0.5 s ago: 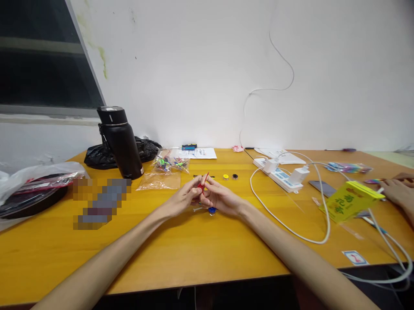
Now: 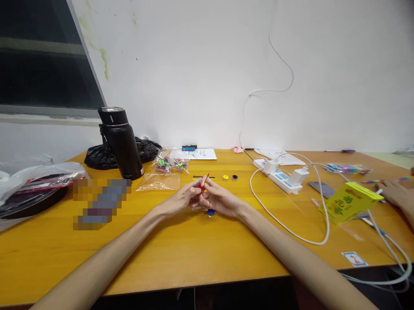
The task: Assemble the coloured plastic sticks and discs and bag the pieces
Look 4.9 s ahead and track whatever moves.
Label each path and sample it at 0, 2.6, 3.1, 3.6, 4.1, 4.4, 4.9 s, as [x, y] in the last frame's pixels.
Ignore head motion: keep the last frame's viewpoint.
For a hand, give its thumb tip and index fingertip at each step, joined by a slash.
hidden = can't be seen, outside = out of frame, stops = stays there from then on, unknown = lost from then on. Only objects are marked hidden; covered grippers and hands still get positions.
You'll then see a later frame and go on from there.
red plastic disc: [202, 187] hidden hidden hidden [191, 176] [197, 181] [217, 169]
left hand: [203, 187]/[210, 181] [184, 174]/[184, 171] [185, 182]/[187, 172] [186, 181]/[187, 173] [190, 170]/[191, 176] [197, 176]/[200, 180] [193, 176]/[193, 179]
right hand: [205, 185]/[203, 188] [214, 179]/[213, 180] [211, 180]/[211, 181] [205, 182]/[202, 181] [203, 181]/[199, 173] [199, 187]/[199, 181] [217, 173]/[216, 168]

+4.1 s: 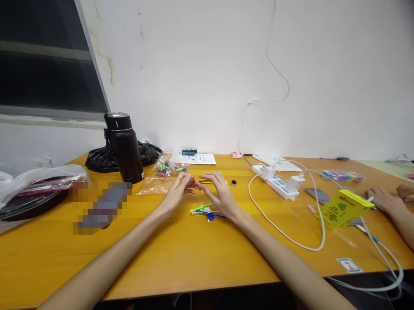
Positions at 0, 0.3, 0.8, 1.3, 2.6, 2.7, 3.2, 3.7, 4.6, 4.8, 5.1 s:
red plastic disc: [193, 181] [199, 186] [217, 174] [239, 170] hidden hidden [228, 179] stops
green plastic stick: [199, 208] [199, 208] [199, 208] [199, 208] [205, 208] [205, 206] [200, 196] [201, 186] [206, 188] [204, 189] [221, 178]
green plastic disc: [202, 208] [202, 208] [202, 208] [202, 208] [205, 208] [204, 207] [201, 197] [203, 189] [202, 191] stops
left hand: [192, 175]/[192, 181] [198, 181]/[201, 185] [194, 181]/[194, 184] [196, 187]/[196, 187] [202, 206]/[199, 208] [202, 204]/[199, 207] [203, 193]/[200, 197] [205, 193]/[206, 188] [208, 196]/[204, 195] unknown
right hand: [204, 186]/[200, 178] [200, 192]/[200, 185] [218, 178]/[216, 173] [239, 173]/[239, 169] [229, 174]/[225, 174] [227, 175]/[222, 175] [203, 198]/[200, 195] [207, 192]/[200, 186] [208, 190]/[205, 196] [209, 187]/[209, 194] [221, 173]/[217, 174]

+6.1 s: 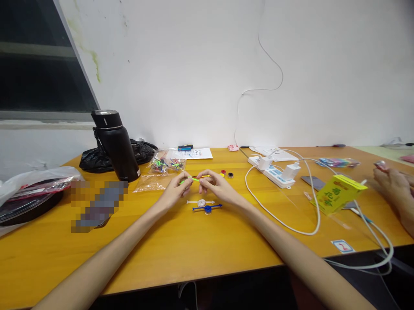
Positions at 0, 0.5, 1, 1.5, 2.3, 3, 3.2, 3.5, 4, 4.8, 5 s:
green plastic disc: hidden hidden hidden hidden [187, 182] [192, 185] [192, 185] [194, 187] [208, 172] [236, 167] [236, 171]
left hand: [195, 178]/[191, 184] [189, 173]/[185, 176] [181, 170]/[180, 172] [184, 173]/[183, 174] [196, 183]/[196, 175] [197, 187]/[200, 176] [196, 187]/[200, 177] [195, 183]/[199, 178] [194, 180]/[195, 177] [197, 188]/[199, 184] [197, 188]/[199, 185]
right hand: [201, 180]/[198, 179] [206, 175]/[205, 175] [210, 176]/[209, 176] [209, 179]/[209, 179] [199, 183]/[195, 179] [193, 191]/[190, 183] [194, 190]/[190, 183] [194, 191]/[192, 185] [209, 176]/[206, 172] [235, 169]/[235, 166] [236, 172]/[235, 169]

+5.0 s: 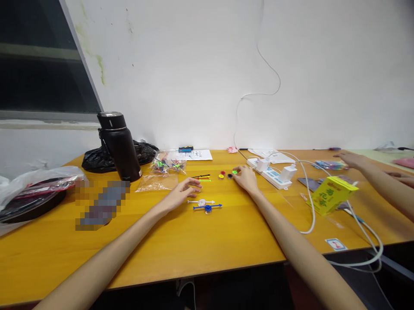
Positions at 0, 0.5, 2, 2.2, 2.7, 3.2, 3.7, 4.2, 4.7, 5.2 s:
white plastic stick: [201, 202] [202, 202] [198, 181] [200, 182] [199, 181] [201, 183] [201, 183] [200, 180] [197, 175] [198, 175]
white plastic disc: [202, 202] [202, 202] [196, 181] [197, 180] [198, 182] [199, 183] [198, 182] hidden hidden hidden
left hand: [198, 188]/[200, 185] [202, 198]/[205, 197] [194, 178]/[196, 178] [194, 177]/[199, 180] [200, 182]/[198, 182] [199, 183]/[199, 187] [198, 185]/[198, 188] [198, 182]/[193, 184] [192, 176]/[187, 179] [192, 174]/[187, 178]
right hand: [235, 173]/[234, 171] [237, 172]/[235, 169] [199, 181]/[195, 177] [201, 181]/[196, 178] [200, 183]/[197, 179] [201, 185]/[198, 183] [203, 186]/[198, 184] [200, 181]/[199, 181] [206, 175]/[205, 175] [206, 175]/[205, 177]

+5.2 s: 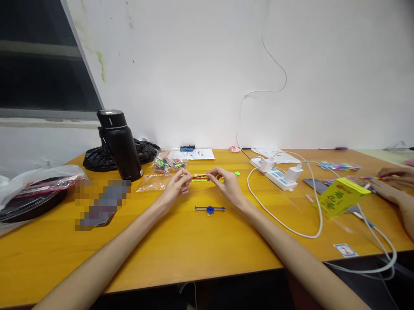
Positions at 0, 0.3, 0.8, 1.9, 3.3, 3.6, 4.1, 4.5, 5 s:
white plastic stick: [199, 176] [198, 176] [199, 178] [206, 181] hidden [205, 183] stops
white plastic disc: hidden hidden hidden [192, 185] [204, 178] [217, 169] [237, 158] [245, 166] [240, 179]
left hand: [193, 175]/[188, 179] [193, 175]/[188, 179] [195, 178]/[191, 182] [199, 188]/[198, 184] [200, 192]/[199, 183] [198, 195]/[202, 190] [197, 195]/[202, 191] [197, 194]/[201, 191] [206, 205]/[209, 201]
right hand: [208, 175]/[207, 178] [208, 176]/[207, 178] [208, 179]/[206, 179] [212, 180]/[211, 181] [205, 181]/[202, 177] [215, 170]/[219, 168] [235, 160]/[237, 157] [244, 167]/[246, 165] [240, 181]/[243, 183]

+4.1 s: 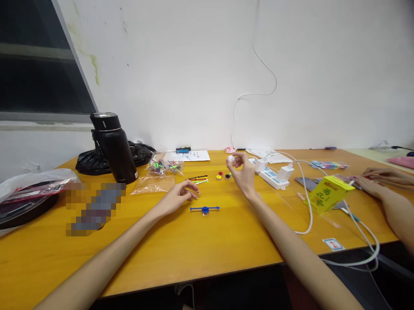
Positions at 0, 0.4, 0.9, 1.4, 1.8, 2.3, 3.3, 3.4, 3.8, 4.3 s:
white plastic disc: [231, 158] [240, 166] [235, 179] stops
blue plastic stick: [205, 208] [205, 208] [205, 208] [205, 206] [201, 190] [195, 187] stops
blue plastic disc: [205, 210] [205, 210] [205, 210] [204, 208] [201, 191] [195, 187] [195, 189] [194, 191] stops
left hand: [193, 196]/[197, 191] [193, 195]/[197, 191] [202, 205]/[205, 201] [202, 206]/[203, 205] [199, 190]/[199, 191] [195, 184]/[193, 186] [196, 186]/[197, 186] [196, 185]/[197, 187] [196, 186]/[197, 191] [197, 190]/[200, 193]
right hand: [229, 161]/[232, 157] [238, 167]/[241, 165] [235, 181]/[238, 183] [231, 171]/[238, 168] [204, 182]/[200, 182] [197, 191]/[192, 182] [196, 188]/[190, 184] [196, 188]/[190, 184] [196, 185]/[193, 188] [198, 188]/[194, 190]

